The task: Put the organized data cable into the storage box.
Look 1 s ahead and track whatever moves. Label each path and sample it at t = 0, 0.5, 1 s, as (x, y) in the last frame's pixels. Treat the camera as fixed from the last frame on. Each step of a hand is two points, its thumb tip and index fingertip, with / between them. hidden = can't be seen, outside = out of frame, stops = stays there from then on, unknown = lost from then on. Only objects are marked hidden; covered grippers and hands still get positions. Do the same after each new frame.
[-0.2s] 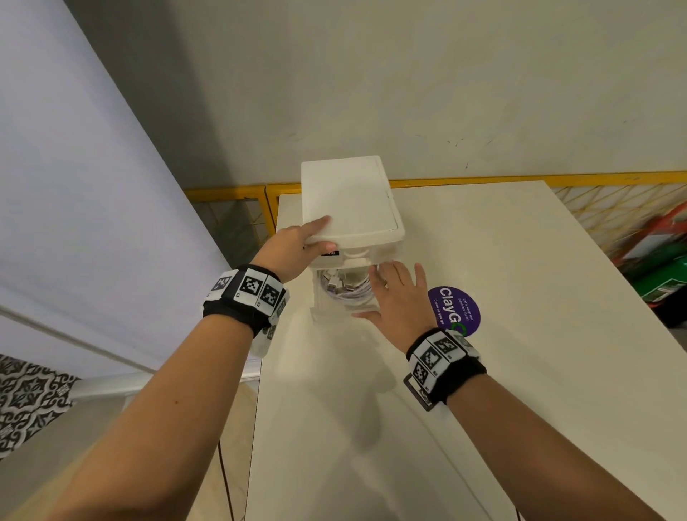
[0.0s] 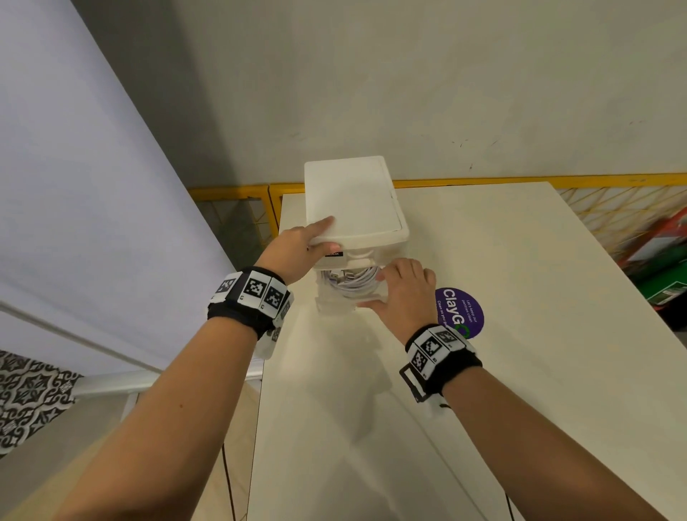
translucent plastic drawer: (351, 294) (354, 281) (354, 275)
right hand: (356, 306)/(380, 283) (355, 277)/(418, 239) (355, 271)/(402, 237)

